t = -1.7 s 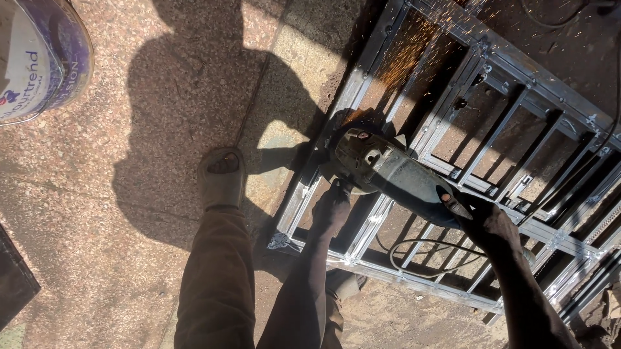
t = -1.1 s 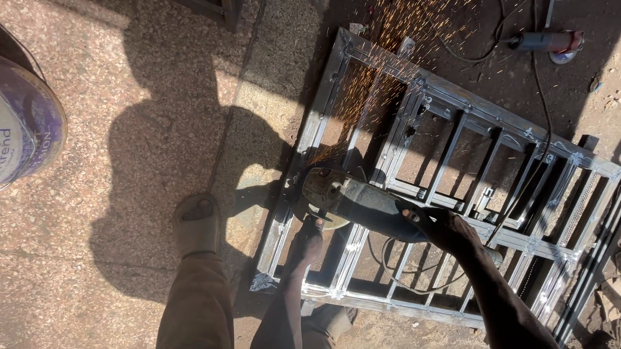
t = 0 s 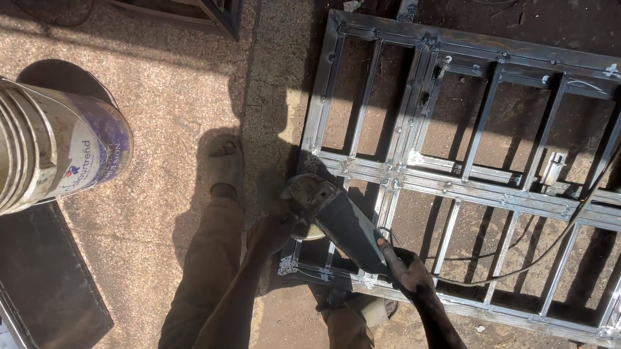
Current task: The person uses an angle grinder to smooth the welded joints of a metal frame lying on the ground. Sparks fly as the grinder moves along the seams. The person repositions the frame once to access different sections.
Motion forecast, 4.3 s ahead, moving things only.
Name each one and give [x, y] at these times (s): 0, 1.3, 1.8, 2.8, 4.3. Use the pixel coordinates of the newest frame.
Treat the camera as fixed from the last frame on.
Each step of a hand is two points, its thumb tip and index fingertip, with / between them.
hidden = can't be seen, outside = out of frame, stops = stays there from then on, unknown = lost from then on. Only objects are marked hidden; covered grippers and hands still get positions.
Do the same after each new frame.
large blue-grey angle grinder: [343, 224] [341, 201] [357, 215] [372, 210] [383, 206]
left hand: [295, 215]/[295, 223] [297, 193]/[290, 196] [313, 202]/[308, 204] [325, 192]/[319, 197] [340, 199]/[339, 199]
right hand: [380, 240]/[375, 257] [369, 221]/[362, 249] [386, 239]/[380, 250] [407, 234]/[412, 270] [419, 229]/[426, 269]

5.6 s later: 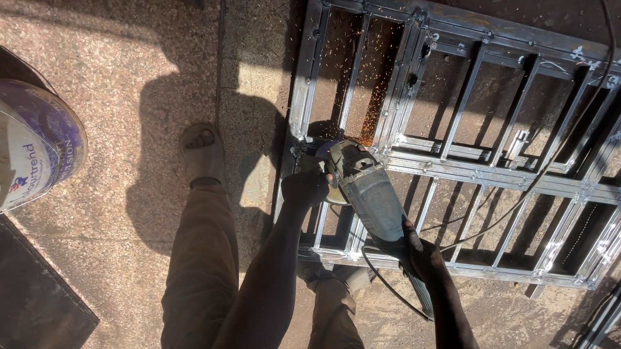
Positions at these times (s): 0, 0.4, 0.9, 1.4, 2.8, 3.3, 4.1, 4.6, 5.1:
large blue-grey angle grinder: [372, 199] [354, 209] [363, 205] [360, 228] [366, 223] [368, 217] [371, 213] [405, 282] [404, 297]
left hand: [328, 173]/[319, 180] [310, 182]/[300, 186] [316, 183]/[309, 189] [316, 206]/[310, 206] [319, 206]/[314, 215] [321, 201]/[319, 203] [330, 188]/[315, 191] [361, 258]/[353, 252] [364, 276]/[351, 277]
right hand: [407, 221]/[404, 260] [383, 233]/[377, 261] [389, 231]/[382, 247] [388, 253]/[379, 276] [398, 251]/[394, 274] [401, 244]/[400, 275] [404, 240]/[397, 262] [436, 311]/[430, 334] [435, 329]/outside

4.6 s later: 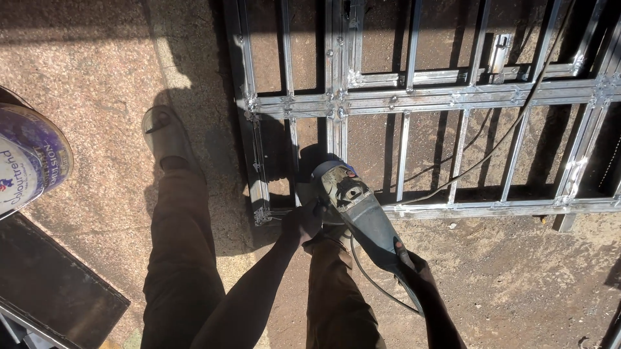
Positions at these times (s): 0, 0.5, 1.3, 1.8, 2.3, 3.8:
large blue-grey angle grinder: [368, 222] [373, 239] [371, 163] [360, 160] [368, 168] [377, 156]
left hand: [322, 206]/[319, 204] [329, 224]/[320, 228] [325, 159]/[327, 162] [311, 154]/[315, 155] [322, 162]/[319, 164] [330, 152]/[331, 155]
right hand: [396, 244]/[396, 269] [404, 265]/[401, 290] [402, 181]/[404, 194] [392, 183]/[390, 194] [398, 189]/[396, 206] [406, 174]/[410, 183]

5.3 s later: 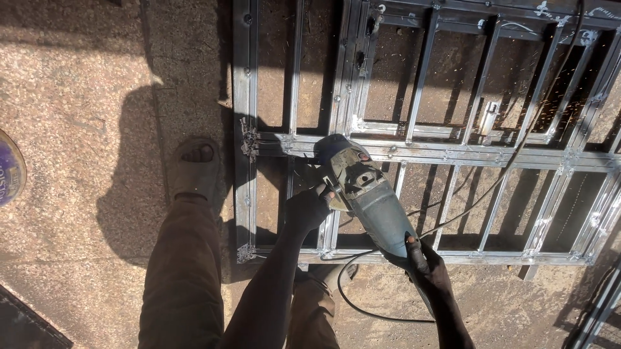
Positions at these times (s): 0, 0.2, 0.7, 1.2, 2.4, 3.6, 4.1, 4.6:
large blue-grey angle grinder: [377, 207] [377, 217] [378, 216] [378, 216] [363, 216] [356, 216] [362, 211] [373, 210]
left hand: [332, 193]/[327, 193] [329, 202]/[323, 206] [330, 202]/[326, 197] [331, 203]/[328, 207] [311, 209]/[314, 206] [308, 204]/[309, 200] [311, 198]/[311, 202] [320, 210]/[322, 208]
right hand: [410, 237]/[402, 241] [410, 245]/[414, 275] [410, 245]/[405, 266] [413, 244]/[408, 265] [397, 244]/[393, 265] [392, 243]/[386, 266] [396, 238]/[399, 264] [408, 234]/[402, 245]

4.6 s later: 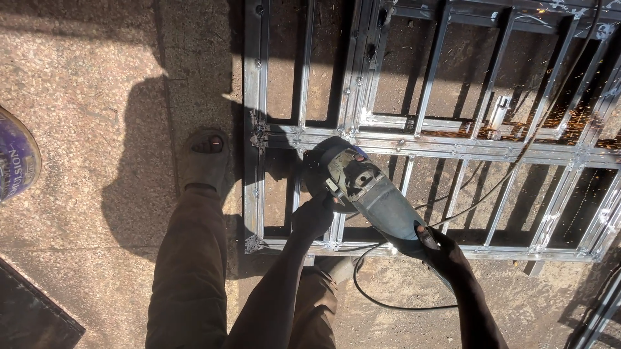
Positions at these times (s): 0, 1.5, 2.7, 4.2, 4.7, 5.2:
large blue-grey angle grinder: [382, 204] [386, 203] [374, 226] [385, 205] [433, 216] [450, 212]
left hand: [329, 203]/[332, 201] [340, 190]/[337, 188] [350, 197]/[340, 197] [337, 187]/[330, 185] [389, 198]/[377, 190] [397, 189]/[387, 199]
right hand: [418, 226]/[412, 238] [426, 233]/[416, 256] [399, 257]/[375, 278] [412, 232]/[412, 236] [468, 248]/[459, 272] [488, 239]/[488, 270]

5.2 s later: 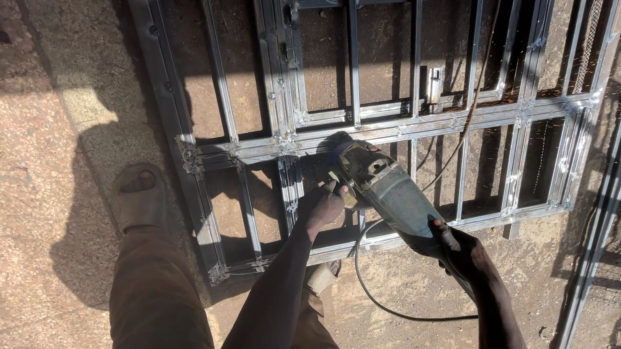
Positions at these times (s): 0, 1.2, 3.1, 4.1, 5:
large blue-grey angle grinder: [398, 199] [396, 189] [392, 218] [403, 190] [412, 177]
left hand: [344, 184]/[338, 196] [347, 172]/[334, 175] [350, 201]/[351, 195] [354, 175]/[347, 177] [360, 160]/[354, 165]
right hand: [434, 221]/[441, 254] [432, 212]/[434, 250] [421, 246]/[410, 267] [431, 215]/[426, 236] [449, 198]/[448, 232]

